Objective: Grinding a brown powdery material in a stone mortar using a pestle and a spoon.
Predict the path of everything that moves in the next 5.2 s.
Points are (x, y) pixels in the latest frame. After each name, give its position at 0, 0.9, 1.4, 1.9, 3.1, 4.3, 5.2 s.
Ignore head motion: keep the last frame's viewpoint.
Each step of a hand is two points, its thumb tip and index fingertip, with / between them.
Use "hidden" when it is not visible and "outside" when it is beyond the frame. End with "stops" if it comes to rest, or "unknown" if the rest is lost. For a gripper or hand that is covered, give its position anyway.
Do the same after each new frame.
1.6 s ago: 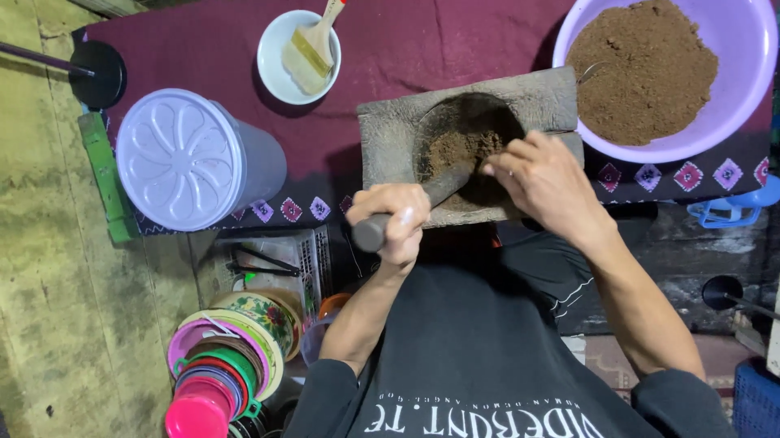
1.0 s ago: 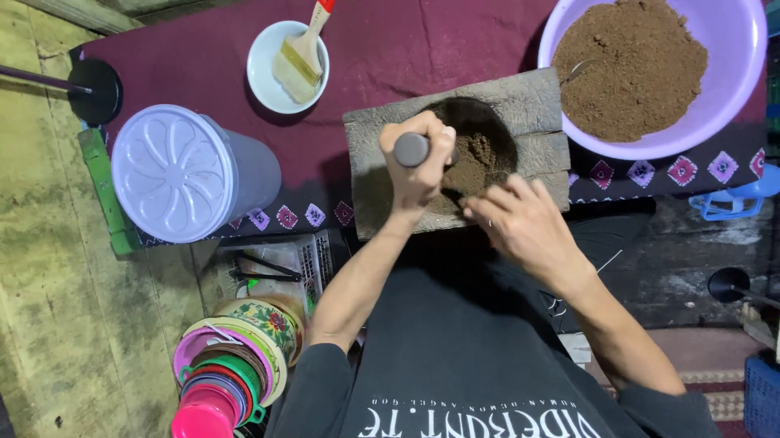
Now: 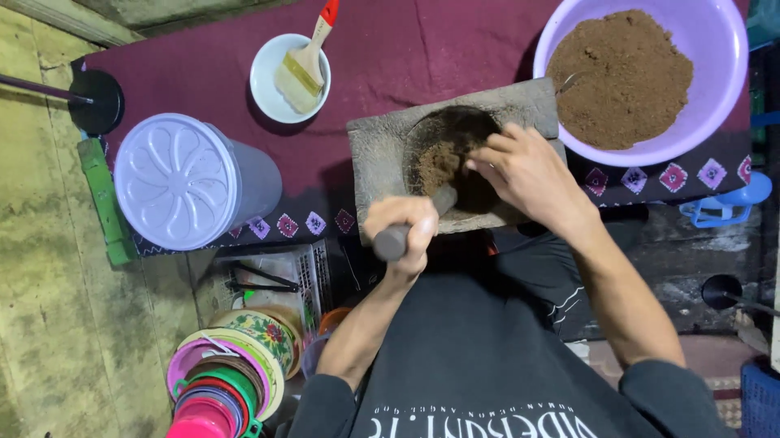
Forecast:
dark gray pestle: (419, 219) (426, 166) (430, 199) (408, 197) (425, 214) (416, 210) (411, 175)
small dark metal spoon: (473, 159) (482, 178) (503, 126) (482, 189) (476, 153) (482, 149) (470, 202)
left hand: (439, 212)/(420, 239) (438, 149)/(427, 184) (449, 197)/(433, 227) (420, 190)/(407, 222) (444, 206)/(427, 234) (425, 218)/(407, 246) (417, 166)/(411, 199)
right hand: (482, 161)/(482, 164) (491, 179)/(488, 178) (512, 127)/(509, 128) (486, 193)/(484, 192) (482, 151)/(481, 151) (491, 146)/(489, 146) (482, 210)/(479, 206)

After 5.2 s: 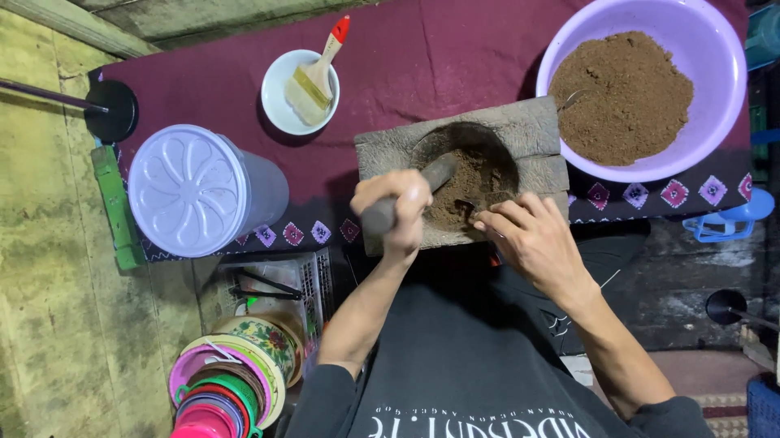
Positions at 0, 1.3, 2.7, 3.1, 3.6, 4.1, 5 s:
dark gray pestle: (416, 190) (412, 205) (416, 215) (434, 188) (426, 215) (417, 224) (412, 216)
small dark metal spoon: (473, 215) (481, 193) (485, 201) (488, 214) (499, 168) (476, 184) (510, 176)
left hand: (422, 182)/(416, 213) (410, 212)/(405, 242) (418, 206)/(412, 238) (439, 167)/(436, 203) (425, 209)/(414, 242) (421, 215)/(411, 247) (401, 217)/(397, 247)
right hand: (485, 223)/(481, 220) (493, 199)/(488, 198) (494, 195)/(493, 196) (496, 225)/(494, 227) (503, 165)/(503, 166) (482, 190)/(480, 190) (518, 179)/(517, 180)

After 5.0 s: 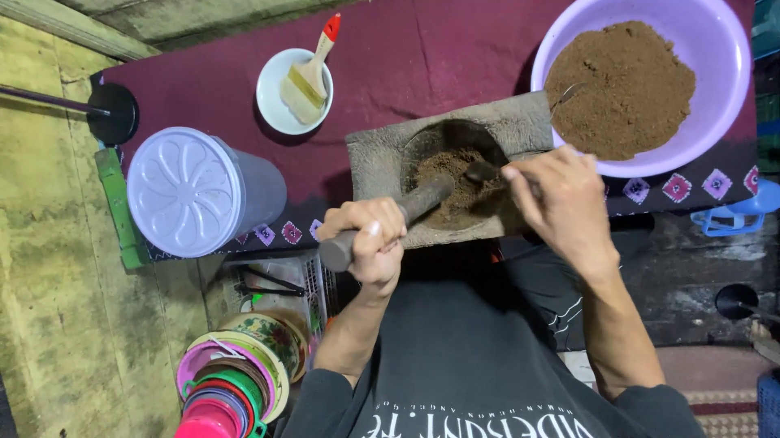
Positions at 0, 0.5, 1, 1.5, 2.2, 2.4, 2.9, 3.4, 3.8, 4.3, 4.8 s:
dark gray pestle: (397, 217) (389, 197) (408, 212) (408, 208) (409, 214) (417, 213) (406, 218) (419, 184) (405, 213) (409, 223) (425, 197)
small dark metal spoon: (501, 174) (474, 198) (477, 185) (493, 201) (491, 169) (486, 143) (472, 185) (475, 201) (485, 173) (462, 199) (492, 151)
left hand: (385, 218)/(384, 248) (369, 187)/(368, 217) (408, 198)/(405, 232) (419, 203)/(412, 233) (420, 206)/(409, 235) (430, 202)/(423, 232) (413, 222)/(395, 250) (425, 170)/(422, 197) (416, 207)/(407, 232) (421, 213)/(410, 244) (442, 178)/(428, 210)
right hand: (509, 177)/(508, 177) (481, 202)/(480, 202) (488, 178)/(483, 178) (498, 200)/(495, 203) (504, 167)/(502, 168) (496, 147)/(492, 146) (480, 188)/(477, 188) (484, 202)/(481, 204) (498, 168)/(495, 170) (472, 196)/(470, 200) (504, 159)/(498, 157)

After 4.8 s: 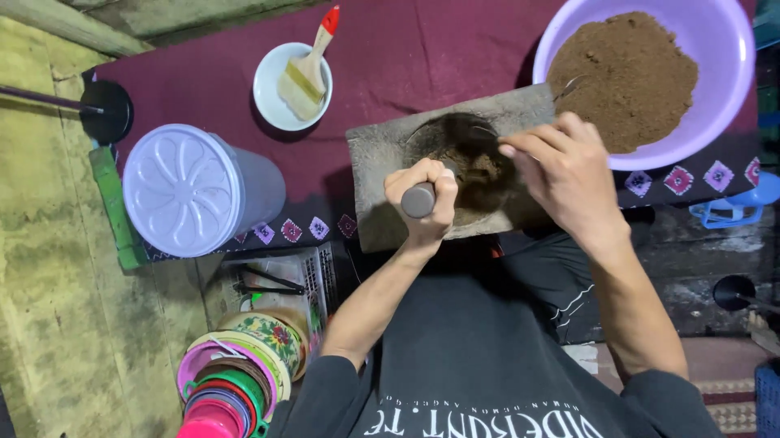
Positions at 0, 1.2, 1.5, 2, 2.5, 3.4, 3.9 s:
dark gray pestle: (430, 189) (407, 203) (422, 207) (395, 205) (412, 177) (398, 208) (386, 221)
small dark metal spoon: (497, 141) (490, 164) (483, 137) (474, 193) (496, 180) (479, 180) (471, 184)
left hand: (447, 169)/(434, 202) (412, 207)/(401, 236) (444, 199)/(431, 232) (395, 212)/(384, 241) (420, 167)/(413, 196) (384, 206)/(380, 237) (383, 227)/(383, 254)
right hand: (509, 150)/(504, 147) (495, 162)/(496, 161) (495, 137)/(495, 138) (489, 197)/(486, 197) (506, 182)/(501, 179) (478, 174)/(481, 180) (481, 184)/(480, 187)

